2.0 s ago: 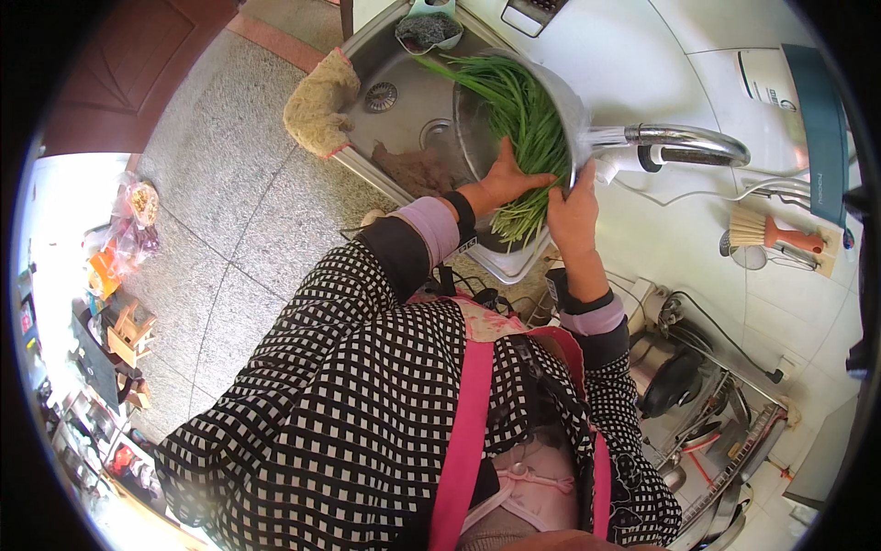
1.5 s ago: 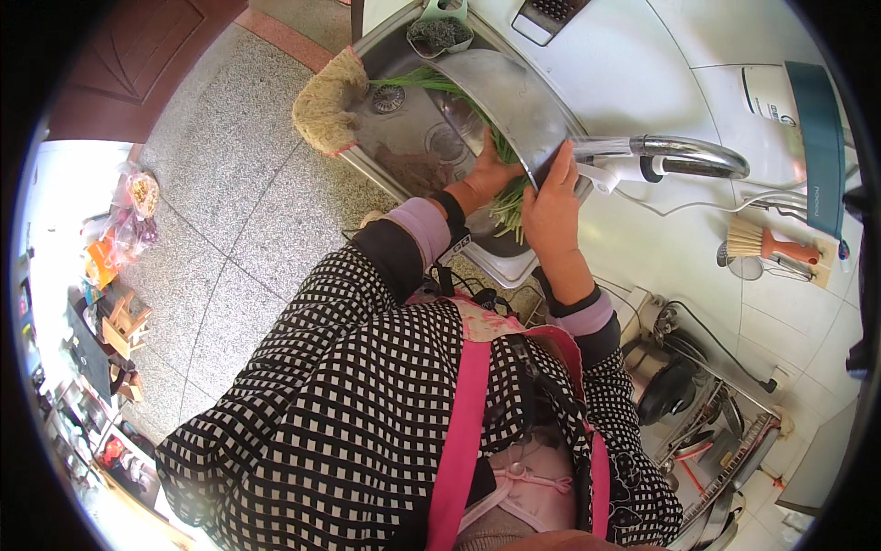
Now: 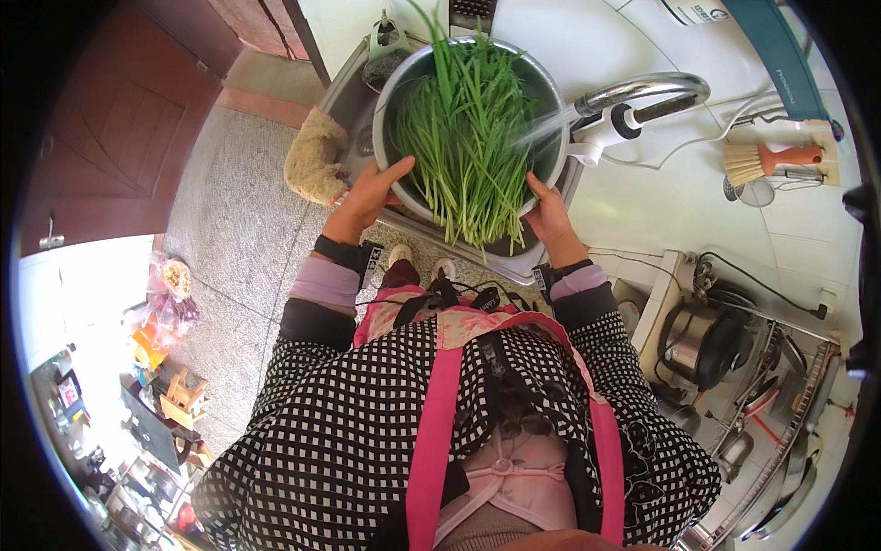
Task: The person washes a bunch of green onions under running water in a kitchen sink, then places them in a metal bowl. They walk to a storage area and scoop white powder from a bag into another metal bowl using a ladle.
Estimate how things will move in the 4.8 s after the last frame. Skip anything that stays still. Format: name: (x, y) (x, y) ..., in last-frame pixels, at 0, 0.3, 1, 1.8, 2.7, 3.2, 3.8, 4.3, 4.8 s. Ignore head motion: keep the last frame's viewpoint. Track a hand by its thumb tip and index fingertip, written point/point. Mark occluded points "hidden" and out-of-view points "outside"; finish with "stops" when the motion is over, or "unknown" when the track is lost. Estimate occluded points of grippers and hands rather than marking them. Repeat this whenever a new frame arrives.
large steel bowl: (471, 132) (482, 127) (536, 129) (479, 142) (459, 156) (483, 152) (479, 141) (461, 137) (453, 123)
bunch of green onions: (464, 138) (479, 134) (521, 118) (501, 139) (471, 151) (479, 146) (490, 141) (477, 134) (471, 123)
left hand: (408, 161)/(411, 156) (428, 179)/(426, 164) (505, 186)/(493, 162) (451, 195)/(451, 180) (437, 209)/(437, 195) (458, 208)/(458, 195) (453, 199)/(456, 189) (438, 194)/(443, 190) (427, 189)/(431, 185)
right hand: (533, 174)/(521, 169) (553, 154)/(548, 156) (504, 178)/(537, 128) (532, 149)/(523, 136) (514, 154)/(517, 129) (493, 194)/(519, 148) (527, 152)/(541, 122) (565, 153)/(570, 137) (573, 171)/(568, 166)

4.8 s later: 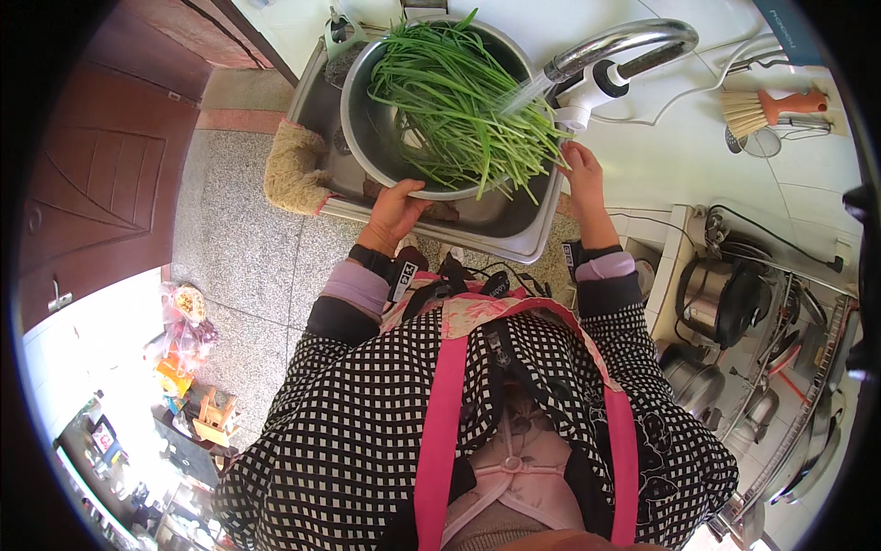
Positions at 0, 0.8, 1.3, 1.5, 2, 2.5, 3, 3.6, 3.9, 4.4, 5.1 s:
large steel bowl: (438, 110) (456, 123) (478, 121) (494, 119) (562, 117) (622, 111) (631, 121) (676, 134) (679, 161) (615, 167) (742, 209)
bunch of green onions: (457, 107) (476, 123) (494, 124) (497, 123) (557, 120) (619, 131) (628, 140) (686, 156) (701, 164) (665, 186) (738, 222)
white faucet lever: (569, 117) (599, 132) (629, 126) stops
left hand: (417, 181)/(421, 177) (429, 193)/(434, 187) (448, 192)/(445, 174) (465, 186)/(462, 165) (526, 175)/(497, 130) (591, 168)/(569, 110) (599, 175)/(581, 117) (647, 188)/(634, 132) (660, 210)/(639, 170) (605, 240)/(597, 219) (695, 306)/(701, 296)
right hand: (572, 150)/(566, 145) (583, 130)/(582, 124) (579, 120)/(572, 114) (522, 135)/(546, 110) (548, 145)/(542, 123) (603, 142)/(589, 123) (609, 148)/(593, 128) (668, 174)/(655, 151) (697, 194)/(684, 167) (669, 188)/(659, 175) (814, 303)/(817, 302)

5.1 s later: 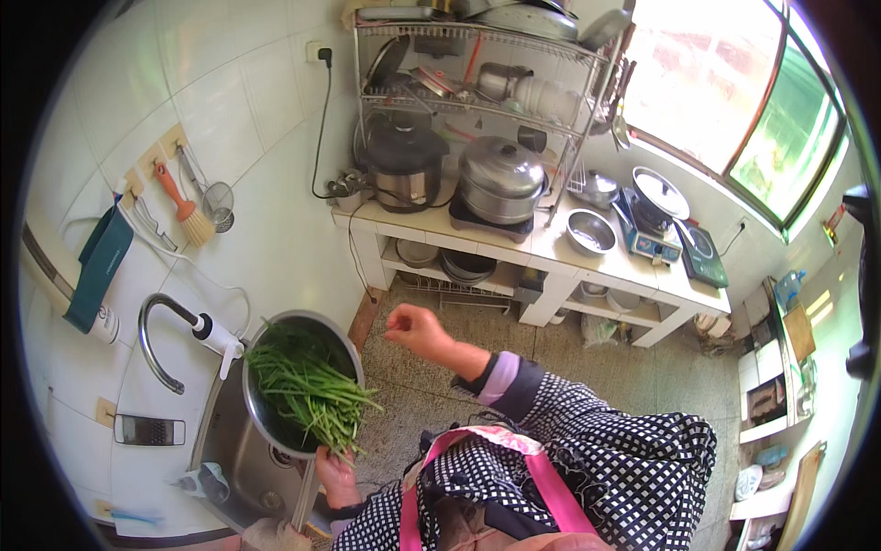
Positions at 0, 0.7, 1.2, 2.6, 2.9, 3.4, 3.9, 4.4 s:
large steel bowl: (303, 383) (365, 377) (403, 356) (411, 344) (357, 334) (402, 280) (427, 246) (384, 254)
bunch of green onions: (308, 390) (369, 384) (406, 364) (414, 353) (359, 343) (404, 284) (428, 251) (388, 260)
left hand: (329, 446)/(332, 436) (364, 431)/(375, 417) (393, 413)/(399, 410) (396, 398)/(400, 389) (346, 393)/(354, 385) (382, 322)/(392, 320) (408, 281)/(416, 279) (374, 296)/(380, 293)
right hand: (391, 337)/(396, 328) (499, 345)/(496, 348) (465, 361)/(460, 372) (467, 359)/(466, 368) (461, 344)/(455, 350) (541, 322)/(534, 328) (587, 287)/(577, 297) (581, 241)/(570, 253)

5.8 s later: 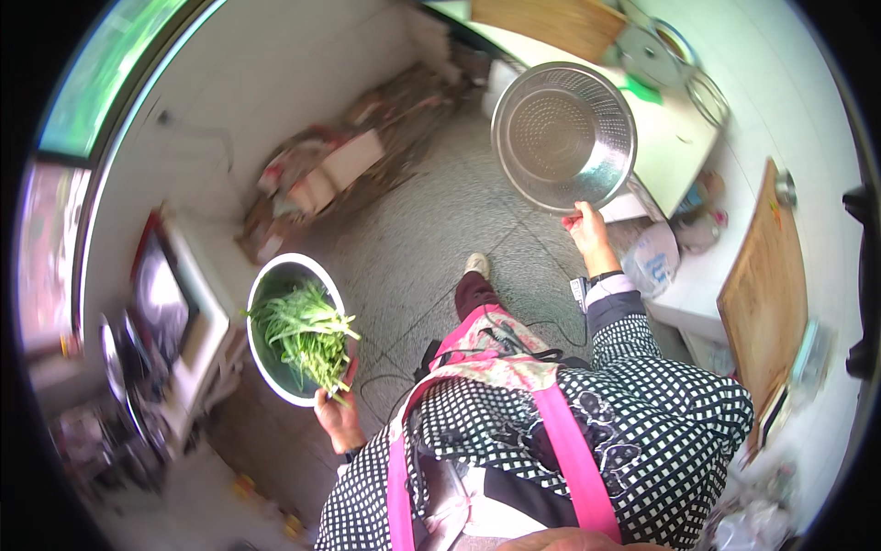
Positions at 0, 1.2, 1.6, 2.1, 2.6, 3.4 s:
large steel bowl: (299, 329) (315, 497) (318, 495) (320, 468) (324, 483) (316, 464)
bunch of green onions: (306, 335) (317, 511) (319, 505) (322, 484) (325, 503) (314, 492)
perforated steel colander: (563, 138) (304, 445) (307, 436) (322, 400) (330, 420) (352, 400)
left hand: (325, 387)/(322, 362) (346, 515)/(346, 511) (347, 512)/(348, 509) (347, 493)/(350, 491) (350, 503)/(350, 501) (344, 478)/(337, 472)
right hand: (580, 203)/(577, 206) (354, 403)/(354, 404) (350, 403)/(350, 404) (363, 379)/(365, 380) (363, 402)/(370, 395) (338, 464)/(318, 439)

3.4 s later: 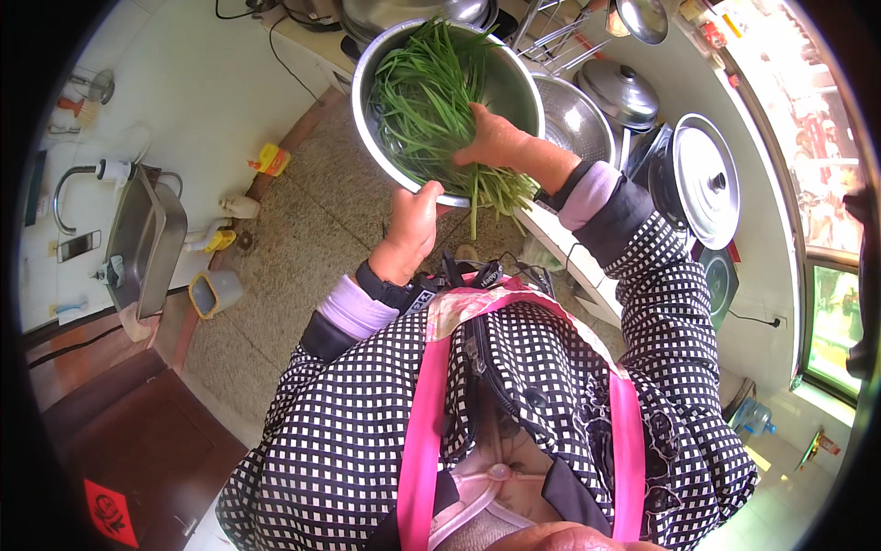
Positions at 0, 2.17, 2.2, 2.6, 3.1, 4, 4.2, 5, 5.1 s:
large steel bowl: (447, 113) (457, 114) (457, 115) (448, 118) (478, 95) (396, 108) (411, 104) (427, 101) (425, 102)
bunch of green onions: (443, 116) (612, 150) (612, 150) (632, 152) (632, 152) (556, 127) (573, 131) (599, 133) (599, 133)
left hand: (440, 186)/(443, 166) (435, 192)/(434, 176) (434, 192)/(434, 176) (429, 192)/(430, 177) (465, 176)/(465, 155) (394, 186)/(391, 168) (403, 186)/(401, 167) (415, 184)/(417, 171) (415, 185)/(417, 171)
right hand: (457, 162)/(476, 107) (613, 195)/(598, 143) (612, 195)/(599, 140) (603, 134)/(604, 112) (470, 166)/(495, 144) (594, 120)/(588, 114) (609, 130)/(606, 122) (539, 167)/(525, 155) (541, 166)/(531, 154)

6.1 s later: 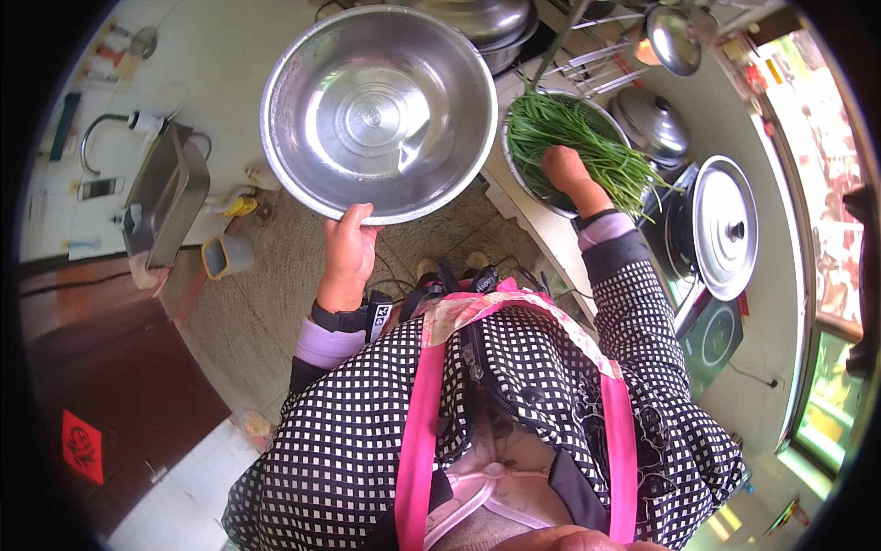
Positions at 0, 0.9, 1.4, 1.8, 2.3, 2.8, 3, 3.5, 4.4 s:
large steel bowl: (379, 116) (302, 179) (306, 132) (277, 100) (278, 84) (271, 74) (271, 72) (247, 62) outside
small green onion scrap: hidden (495, 207) (482, 119) (501, 86) (520, 57) (535, 36) hidden hidden hidden
left hand: (367, 204)/(365, 185) (286, 266)/(294, 247) (300, 189)/(305, 178) (268, 148)/(272, 142) (259, 140)/(263, 131) (253, 132)/(254, 119) (253, 131)/(253, 119) (242, 120)/(233, 114) (288, 54)/(256, 32)
right hand: (548, 160)/(548, 163) (509, 220)/(506, 215) (486, 123)/(484, 125) (468, 52)/(465, 53) (513, 56)/(513, 58) (537, 35)/(542, 38) (525, 39)/(530, 42) (388, 53)/(387, 60) (408, 51)/(407, 57)

